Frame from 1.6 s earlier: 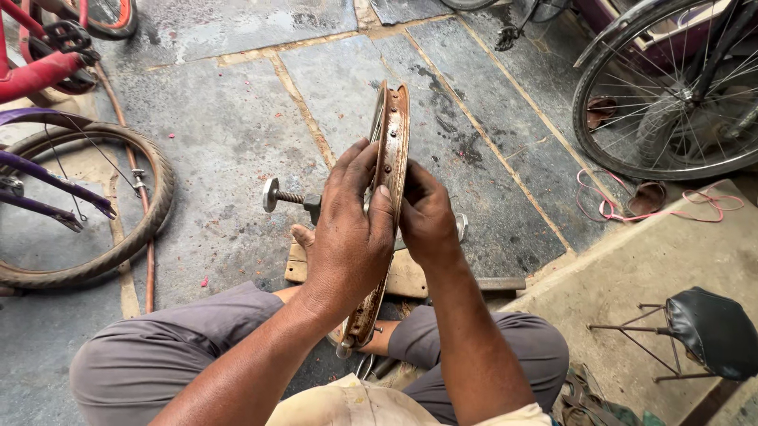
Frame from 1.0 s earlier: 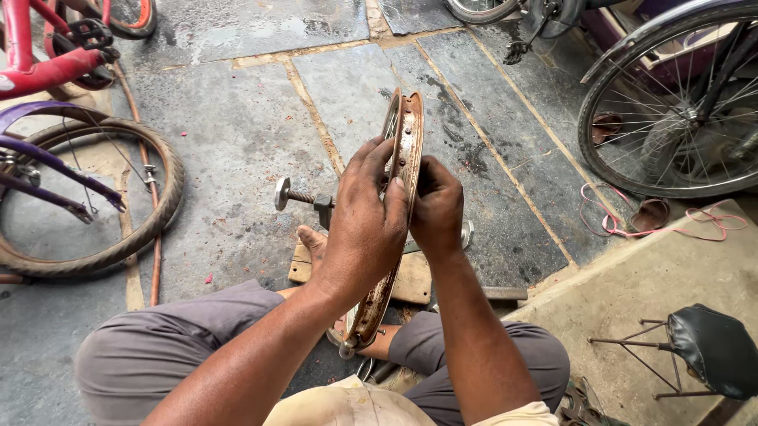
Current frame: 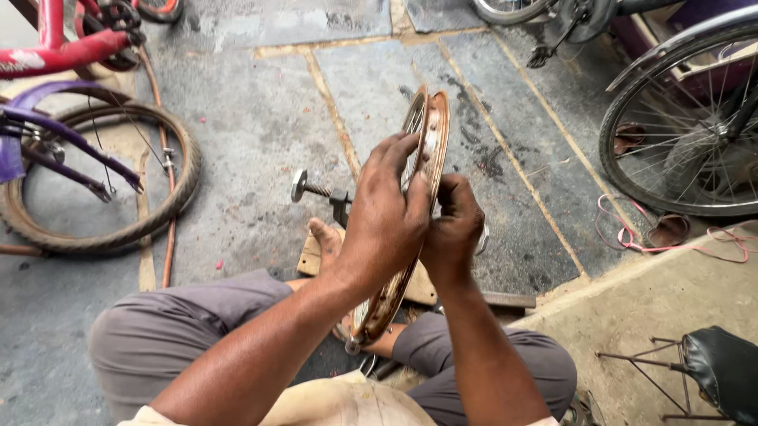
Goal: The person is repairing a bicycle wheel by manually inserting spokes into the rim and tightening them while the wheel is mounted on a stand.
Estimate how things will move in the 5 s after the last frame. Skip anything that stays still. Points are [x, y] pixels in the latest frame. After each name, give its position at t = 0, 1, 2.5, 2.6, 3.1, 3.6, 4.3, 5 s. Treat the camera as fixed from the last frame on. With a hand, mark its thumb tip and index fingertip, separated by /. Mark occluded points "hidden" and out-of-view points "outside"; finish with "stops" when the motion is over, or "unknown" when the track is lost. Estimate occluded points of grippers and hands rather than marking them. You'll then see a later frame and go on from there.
right hand: [413, 192]/[426, 183] [412, 182]/[418, 174] [423, 171]/[434, 169] [420, 195]/[426, 184] [414, 193]/[416, 163] [416, 142]/[435, 152] [422, 170]/[412, 157] [405, 165]/[418, 160]

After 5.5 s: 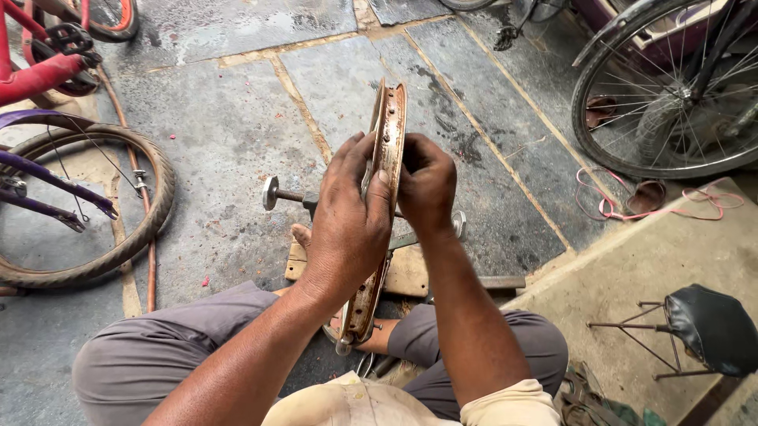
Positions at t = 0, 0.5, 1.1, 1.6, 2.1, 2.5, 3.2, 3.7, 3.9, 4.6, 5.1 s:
rusty spoked bicycle wheel: [377, 214] [377, 217] [375, 214] [375, 212] [371, 202] [378, 206] [387, 193] [391, 199] [384, 197] stops
small round metal spoke key: hidden hidden hidden hidden [392, 143] hidden hidden hidden hidden [400, 203] [379, 182]
left hand: [381, 176]/[367, 139] [379, 177]/[367, 140] [379, 180]/[368, 141] [372, 173]/[364, 135] [361, 180]/[360, 147] [373, 182]/[374, 146] [379, 181]/[379, 141] [384, 186]/[378, 137] [378, 185]/[375, 141] [378, 182]/[373, 139] [371, 192]/[371, 156]
right hand: [384, 156]/[389, 147] [396, 181]/[393, 162] [398, 183]/[386, 165] [373, 170]/[393, 169] [385, 146]/[390, 140] [379, 183]/[371, 169] [368, 180]/[379, 167] [400, 180]/[409, 172] [398, 196]/[389, 181] [378, 194]/[387, 180] [375, 197]/[373, 182]

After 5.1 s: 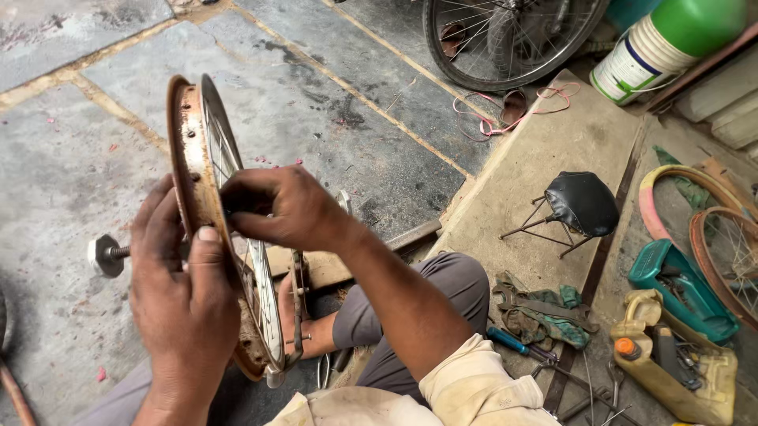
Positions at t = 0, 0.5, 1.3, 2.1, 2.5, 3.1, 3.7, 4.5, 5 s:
rusty spoked bicycle wheel: [225, 230] [231, 237] [237, 241] [236, 243] [233, 245] [236, 252] stops
left hand: [206, 232]/[191, 190] [208, 213]/[190, 175] [222, 218]/[181, 176] [216, 222]/[189, 182] [216, 218]/[184, 182] [222, 220]/[194, 183] [223, 229]/[195, 188] stops
right hand: [228, 228]/[222, 210] [248, 243]/[234, 224] [231, 212]/[234, 202] [259, 220]/[254, 203] [261, 223]/[243, 203] [247, 229]/[241, 203] [238, 176]/[237, 165] [256, 206]/[240, 189] [253, 215]/[239, 195]

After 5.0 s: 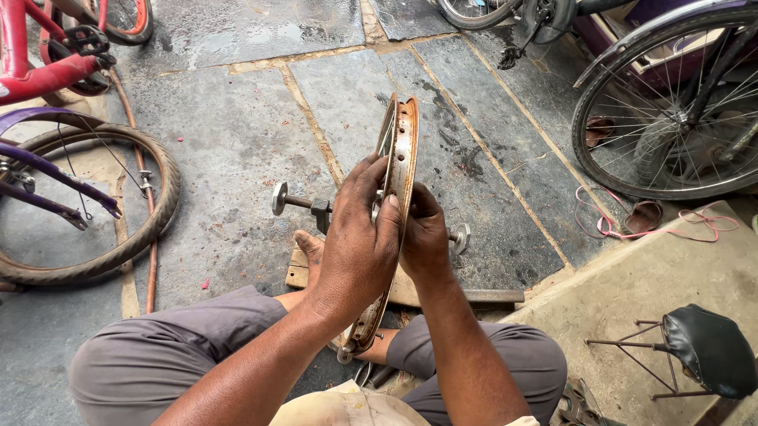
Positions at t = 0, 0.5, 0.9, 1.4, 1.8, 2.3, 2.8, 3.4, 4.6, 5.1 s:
rusty spoked bicycle wheel: [385, 225] [386, 226] [387, 222] [388, 221] [386, 222] [387, 222] [387, 223] [388, 223] [394, 210] [394, 209]
left hand: [391, 202]/[379, 163] [391, 201]/[380, 163] [391, 201]/[380, 161] [390, 202]/[378, 160] [390, 199]/[380, 160] [390, 200]/[382, 161] [389, 201]/[381, 160] [391, 197]/[381, 167] [392, 188]/[393, 174] [393, 184]/[389, 169]
right hand: [398, 205]/[392, 185] [394, 191]/[389, 173] [392, 205]/[395, 185] [395, 187]/[380, 173] [401, 192]/[394, 177] [396, 188]/[393, 176] [401, 188]/[388, 171] [406, 190]/[411, 181] [409, 219]/[425, 213] [402, 211]/[418, 201]

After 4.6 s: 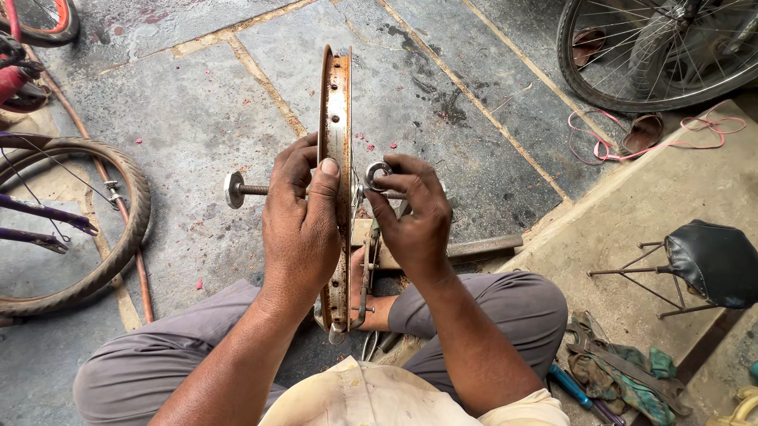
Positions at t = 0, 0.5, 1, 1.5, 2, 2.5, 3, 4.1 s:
small round metal spoke key: [378, 176] [368, 168] [369, 193] hidden hidden hidden hidden hidden
left hand: [326, 166]/[331, 149] [327, 161]/[326, 144] [327, 163]/[328, 146] [327, 162]/[330, 147] [328, 165]/[311, 127] [333, 174]/[314, 128] [328, 171]/[314, 127] [323, 179]/[311, 135]
right hand: [366, 193]/[380, 183] [355, 186]/[370, 173] [341, 192]/[346, 180] [341, 181]/[339, 168] [347, 168]/[331, 144] [334, 150]/[340, 138] [337, 137]/[329, 127] [349, 193]/[325, 168]

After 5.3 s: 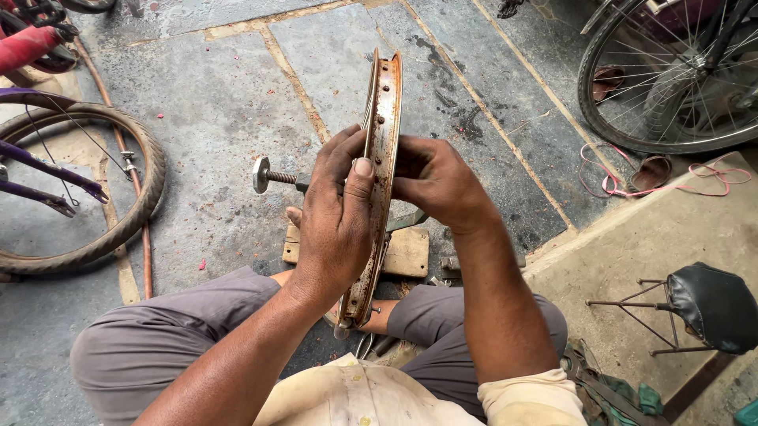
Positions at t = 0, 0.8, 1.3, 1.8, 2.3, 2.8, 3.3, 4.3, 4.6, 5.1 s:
rusty spoked bicycle wheel: [373, 191] [379, 182] [404, 143] [399, 153] [402, 173] stops
left hand: [362, 162]/[368, 134] [374, 167]/[378, 140] [326, 249]/[327, 246] [338, 249]/[359, 251] [334, 263]/[349, 267] [339, 260]/[337, 261] [338, 261]/[336, 260] [344, 262]/[338, 268] [342, 268]/[337, 272] [332, 306]/[332, 312]
right hand: [379, 180]/[366, 147] [391, 148]/[392, 144] [472, 85]/[473, 98] [383, 198]/[397, 159] [407, 256]/[410, 251] [402, 277]/[403, 270] [404, 276]/[404, 269] [397, 273]/[395, 270] [396, 281]/[394, 277] [394, 326]/[389, 315]

